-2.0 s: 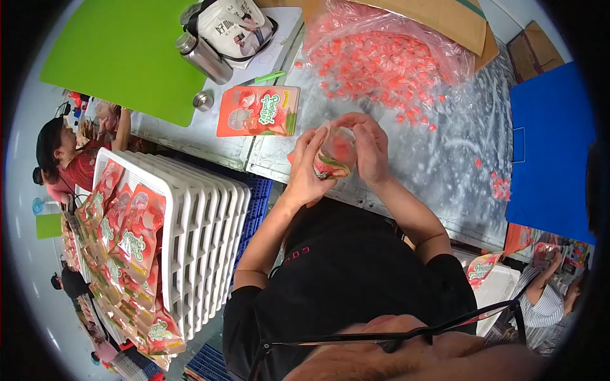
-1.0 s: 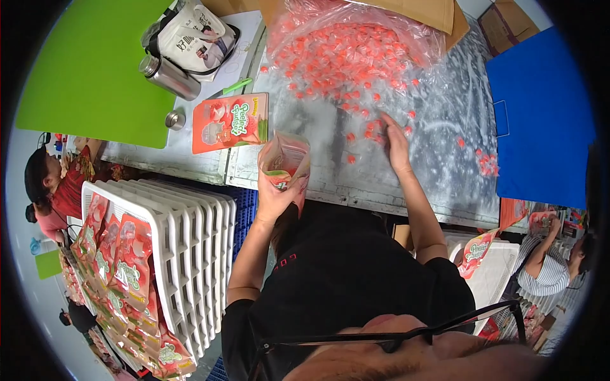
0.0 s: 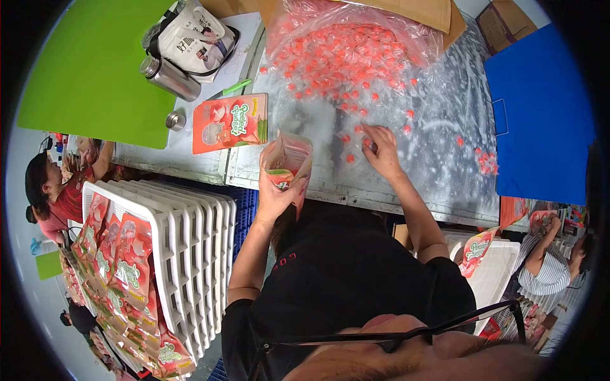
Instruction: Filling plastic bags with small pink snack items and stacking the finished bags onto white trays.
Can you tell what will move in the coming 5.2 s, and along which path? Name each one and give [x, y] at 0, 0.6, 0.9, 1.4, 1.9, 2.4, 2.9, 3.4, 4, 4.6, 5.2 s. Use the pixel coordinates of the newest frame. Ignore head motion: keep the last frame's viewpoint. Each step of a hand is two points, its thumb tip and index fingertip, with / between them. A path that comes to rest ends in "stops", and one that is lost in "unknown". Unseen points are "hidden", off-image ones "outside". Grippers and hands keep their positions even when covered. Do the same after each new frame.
red printed snack pouch: [286, 170] [301, 165] [318, 159] [322, 152] [311, 143] [311, 153] [315, 154] [316, 163] [314, 171] [311, 171] [290, 157]
handful of pink wrapped candies: [360, 143] [358, 152] [368, 137] [334, 137] hidden hidden hidden hidden hidden hidden hidden
left hand: [303, 183]/[279, 147] [314, 179]/[293, 139] [323, 177]/[303, 135] [335, 172]/[308, 130] [330, 171]/[275, 141] [315, 173]/[311, 136] [312, 167]/[307, 147] [294, 159]/[302, 154] [293, 154]/[301, 151] [280, 152]/[299, 146] [249, 154]/[276, 139]
right hand: [362, 148]/[365, 127] [350, 156]/[348, 145] [368, 121]/[363, 118] [329, 121]/[319, 123] [331, 164]/[325, 156] [325, 176]/[322, 172] [338, 153]/[320, 132] [331, 150]/[328, 148] [319, 153]/[314, 147] [312, 147]/[314, 134] [292, 193]/[283, 158]

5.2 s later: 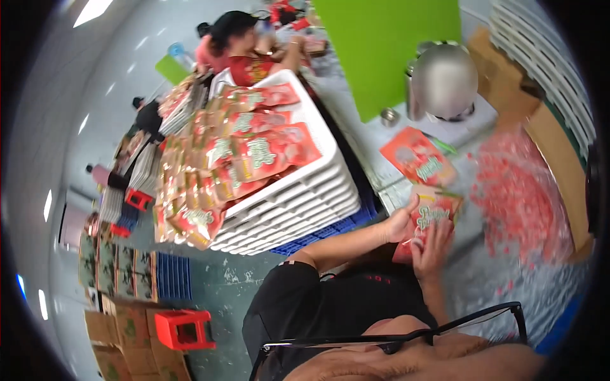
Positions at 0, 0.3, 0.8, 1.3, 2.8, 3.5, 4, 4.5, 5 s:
red printed snack pouch: [427, 223] [291, 98] [265, 150] stops
red printed snack pouch: [418, 160] [418, 160] [418, 160] [417, 153] [401, 205] [412, 240] [408, 234] [403, 228] [407, 226]
handful of pink wrapped candies: hidden hidden hidden hidden hidden [482, 200] [461, 243] [456, 243] [452, 242]
left hand: [415, 192]/[436, 203] [256, 100]/[266, 89] [392, 138]/[390, 126] [438, 181]/[433, 178] [443, 212]/[438, 208] [413, 252]/[440, 227] [407, 244]/[430, 218] [402, 238]/[424, 209] [406, 239]/[424, 205]
right hand: [408, 244]/[430, 219] [442, 228]/[455, 211] [462, 232]/[470, 220] [463, 227]/[466, 217] [420, 232]/[418, 220] [461, 195]/[474, 186] [490, 244]/[490, 226] [479, 245]/[482, 230] [435, 244]/[446, 225]

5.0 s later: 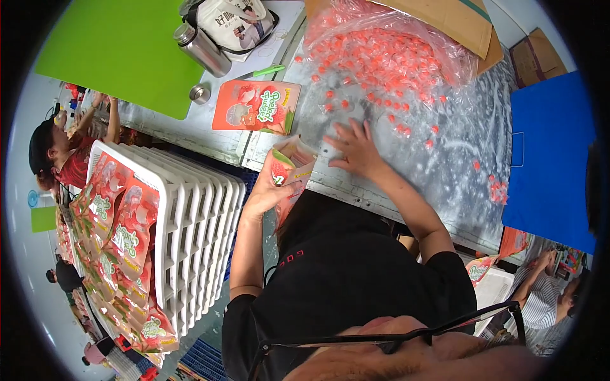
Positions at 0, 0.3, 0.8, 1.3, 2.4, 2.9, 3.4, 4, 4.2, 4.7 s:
red printed snack pouch: [291, 173] [303, 169] [318, 156] [316, 154] [305, 157] [308, 157] [312, 158] [333, 162] [331, 161] [311, 154]
handful of pink wrapped candies: hidden hidden hidden [389, 103] [376, 142] [376, 147] [381, 153] [358, 147] hidden hidden
left hand: [298, 186]/[289, 143] [308, 184]/[298, 142] [328, 172]/[312, 131] [323, 170]/[302, 129] [315, 168]/[293, 129] [315, 169]/[294, 129] [320, 172]/[299, 131] [341, 178]/[329, 136] [342, 180]/[326, 137] [320, 170]/[297, 131]
right hand: [334, 160]/[330, 137] [342, 150]/[343, 145] [351, 125]/[342, 122] [372, 128]/[380, 112] [387, 153]/[395, 128] [377, 163]/[385, 136] [374, 155]/[379, 145] [358, 143]/[358, 130] [347, 150]/[347, 136] [349, 127]/[358, 104]

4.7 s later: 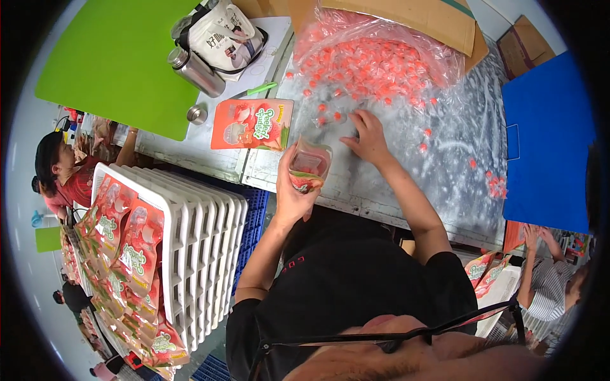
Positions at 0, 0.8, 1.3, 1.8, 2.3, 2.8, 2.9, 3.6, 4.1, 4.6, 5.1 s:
red printed snack pouch: [309, 168] [303, 169] [314, 172] [330, 171] [336, 159] [329, 156] [329, 159] [330, 159] [327, 159] [329, 172] [331, 179]
handful of pink wrapped candies: [335, 115] [364, 155] [362, 158] [377, 147] [336, 144] hidden hidden hidden hidden hidden hidden
left hand: [318, 182]/[294, 146] [314, 181]/[294, 144] [325, 184]/[302, 145] [337, 188]/[314, 145] [353, 179]/[321, 137] [338, 191]/[294, 135] [328, 192]/[299, 127] [337, 178]/[331, 145] [323, 166]/[324, 159] [319, 164]/[321, 156] [310, 158]/[318, 156]
right hand: [345, 137]/[352, 115] [369, 159]/[373, 142] [354, 169]/[357, 144] [370, 152]/[370, 141] [325, 151]/[326, 130] [354, 180]/[341, 170] [352, 180]/[342, 174] [345, 173]/[350, 170] [354, 148]/[347, 131] [347, 150]/[343, 149] [346, 155]/[341, 151]

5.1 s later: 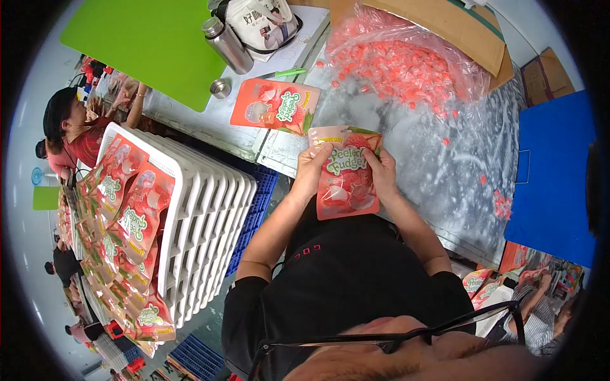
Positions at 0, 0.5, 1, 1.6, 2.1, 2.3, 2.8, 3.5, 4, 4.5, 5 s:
red printed snack pouch: [346, 171] [343, 167] [344, 167] [336, 161] [127, 176] [127, 180] [133, 178] [122, 207] [132, 199] stops
left hand: [330, 147]/[338, 146] [331, 146]/[336, 145] [339, 146]/[342, 142] [309, 137]/[324, 138] [109, 207]/[105, 205] [115, 195]/[88, 207] [149, 148]/[135, 143] [143, 185]/[123, 173] [129, 155]/[117, 155] [114, 163]/[109, 160] [214, 72]/[204, 71]
right hand: [365, 149]/[360, 145] [363, 149]/[359, 145] [359, 147]/[354, 142] [354, 134]/[348, 132] [354, 120]/[346, 117] [359, 126]/[353, 125] [284, 148]/[277, 137] [203, 204]/[173, 196] [207, 194]/[178, 191] [210, 202]/[175, 195] [282, 181]/[272, 169]

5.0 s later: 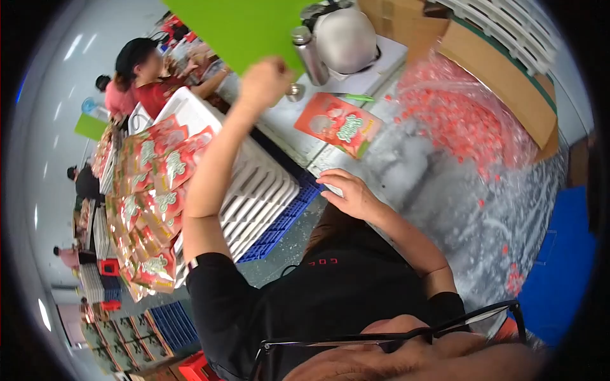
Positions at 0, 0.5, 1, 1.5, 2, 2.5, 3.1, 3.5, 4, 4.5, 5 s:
red printed snack pouch: [338, 124] [338, 124] [336, 124] [348, 129] [352, 130] [346, 145] [330, 171] [368, 202] [356, 199] stops
handful of pink wrapped candies: hidden hidden hidden hidden hidden hidden hidden hidden [434, 132] [434, 191] [430, 197]
left hand: [290, 78]/[281, 74] [360, 147]/[351, 146] [358, 144]/[351, 146] [357, 138]/[355, 143] [361, 146]/[358, 151] [359, 164]/[354, 162] [372, 169]/[358, 169] [370, 222]/[403, 176] [358, 210]/[377, 180] [353, 209]/[368, 176] [349, 207]/[364, 182]
right hand: [324, 195]/[318, 182] [377, 184]/[376, 176] [366, 153]/[361, 142] [362, 160]/[362, 152] [365, 162]/[367, 160] [362, 174]/[364, 172] [347, 193]/[343, 182] [376, 211]/[371, 202] [415, 136]/[422, 123] [456, 177]/[451, 162] [449, 190]/[448, 176]

